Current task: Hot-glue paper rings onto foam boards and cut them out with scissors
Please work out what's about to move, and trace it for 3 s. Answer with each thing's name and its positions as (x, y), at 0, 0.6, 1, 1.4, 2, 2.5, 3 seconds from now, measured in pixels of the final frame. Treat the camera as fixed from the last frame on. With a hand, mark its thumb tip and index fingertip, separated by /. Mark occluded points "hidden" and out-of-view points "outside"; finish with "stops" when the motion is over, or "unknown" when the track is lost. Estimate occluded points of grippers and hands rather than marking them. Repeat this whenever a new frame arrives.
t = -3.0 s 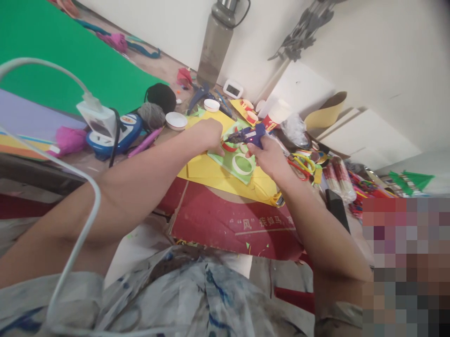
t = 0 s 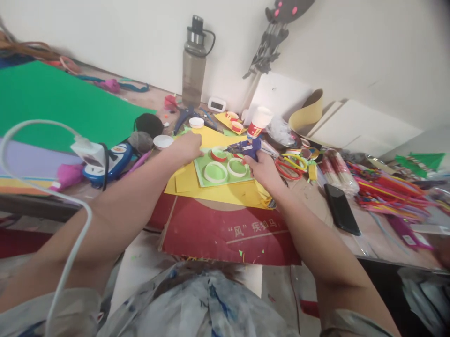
blue hot glue gun: (247, 147) (243, 146) (239, 143) (235, 143) (247, 143) (244, 145) (243, 146)
left hand: (202, 155)/(197, 148) (203, 162)/(201, 147) (203, 162)/(200, 147) (203, 162)/(202, 145) (203, 160)/(209, 145) (210, 147)/(214, 146) (212, 151)/(215, 153)
right hand: (244, 156)/(244, 159) (241, 155)/(239, 154) (239, 152)/(238, 154) (234, 152)/(234, 154) (244, 152)/(244, 154) (242, 153)/(243, 157) (240, 154)/(241, 159)

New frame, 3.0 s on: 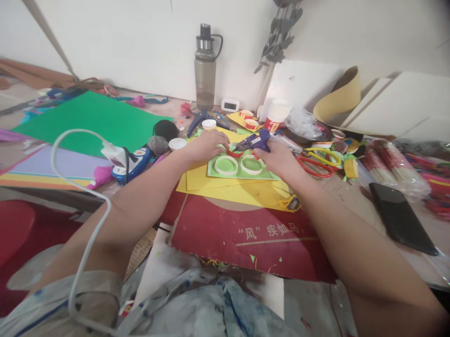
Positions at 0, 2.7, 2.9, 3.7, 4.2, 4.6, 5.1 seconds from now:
blue hot glue gun: (256, 141) (257, 133) (261, 132) (266, 128) (267, 128) (267, 125) (271, 124)
light green foam board with paper rings: (239, 162) (239, 149) (240, 148) (242, 145) stops
left hand: (224, 149)/(228, 152) (222, 133)/(227, 127) (224, 132)/(231, 128) (222, 127)/(227, 125) (223, 126)/(228, 121) stops
right hand: (254, 151)/(255, 156) (252, 145)/(251, 143) (257, 141)/(255, 145) (262, 138)/(264, 143) (262, 139)/(263, 143) (262, 137)/(262, 138) (266, 135)/(268, 126)

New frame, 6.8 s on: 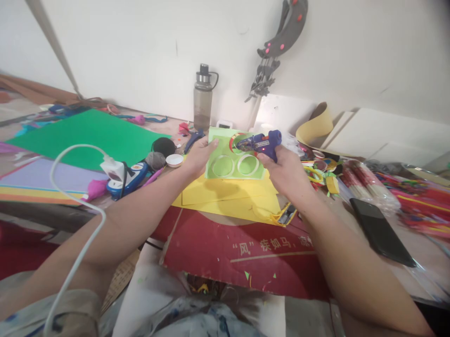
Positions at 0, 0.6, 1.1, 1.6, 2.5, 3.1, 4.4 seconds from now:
blue hot glue gun: (264, 143) (271, 141) (298, 131) (322, 131) (314, 134) (315, 136) hidden
light green foam board with paper rings: (236, 155) (233, 153) (234, 145) (241, 142) (241, 138) (246, 134) (240, 127)
left hand: (226, 139)/(223, 140) (217, 140)/(219, 139) (226, 132)/(239, 132) (211, 134)/(219, 134) (212, 128)/(218, 132) (221, 144)/(222, 139) (207, 126)/(220, 129)
right hand: (258, 155)/(261, 158) (262, 151)/(263, 155) (284, 140)/(281, 148) (306, 135)/(301, 134) (280, 144)/(296, 143) (283, 143)/(300, 142) unknown

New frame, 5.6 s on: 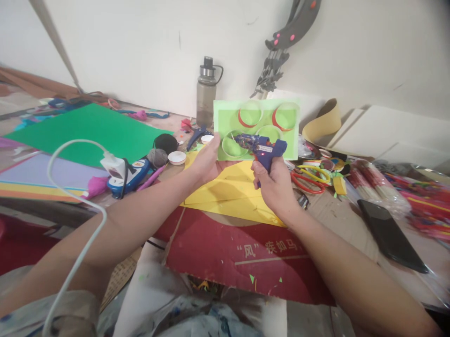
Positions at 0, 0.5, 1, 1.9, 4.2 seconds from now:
light green foam board with paper rings: (255, 129) (233, 152) (229, 157) stops
left hand: (221, 128)/(235, 133) (215, 140)/(221, 141) (254, 150)/(247, 168) (265, 178)/(252, 183) (263, 183)/(249, 185)

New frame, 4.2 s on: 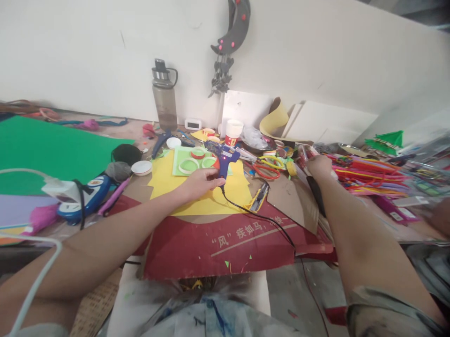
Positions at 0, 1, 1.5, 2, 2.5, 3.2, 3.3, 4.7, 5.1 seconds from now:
blue hot glue gun: (226, 156) (218, 153) (218, 149) (218, 148) (216, 146) (229, 146) (234, 147) (229, 156) (222, 159)
long translucent glue stick: hidden (375, 136) (382, 169) (359, 167) (316, 158) (286, 170) (286, 169) (295, 178) (293, 175)
left hand: (228, 181)/(217, 185) (227, 175)/(216, 181) (225, 175)/(220, 178) (226, 174)/(223, 177) (225, 173)/(219, 179) (226, 173)/(224, 180) (219, 165)/(217, 178) unknown
right hand: (306, 161)/(304, 163) (306, 155)/(303, 160) (293, 148)/(284, 150) (279, 147)/(272, 149) (261, 139)/(262, 150) (220, 154)/(225, 161) (225, 153)/(230, 159) (224, 164)/(225, 165) (221, 169)/(221, 169)

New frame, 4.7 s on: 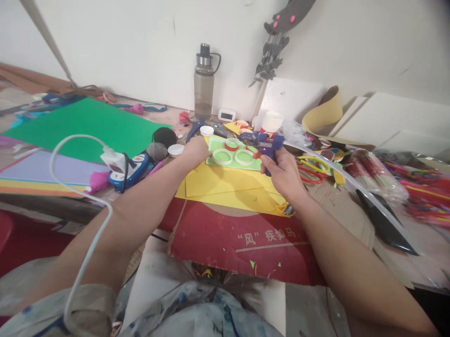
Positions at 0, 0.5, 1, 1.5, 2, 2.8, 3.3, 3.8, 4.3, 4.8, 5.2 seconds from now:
blue hot glue gun: (267, 147) (257, 150) (257, 151) (259, 150) (260, 148) (258, 151) (260, 149) (256, 151) (255, 152) (253, 154) (262, 147)
light green foam board with paper rings: hidden (234, 153) (238, 156) (244, 149) (255, 142) (256, 142) (259, 141) (259, 141) (264, 143) (262, 142) (257, 142)
long translucent glue stick: (355, 183) (352, 179) (351, 180) (356, 193) (355, 183) (356, 177) (357, 183) (356, 172) (355, 179) (352, 165) (358, 195)
right hand: (260, 155)/(260, 157) (255, 160)/(254, 161) (254, 161)/(252, 162) (255, 161)/(254, 160) (257, 159)/(255, 158) (255, 161)/(254, 160) (256, 161)/(255, 158) (253, 163)/(252, 161) (252, 164)/(250, 159) (251, 167)/(251, 161) (258, 158)/(260, 146)

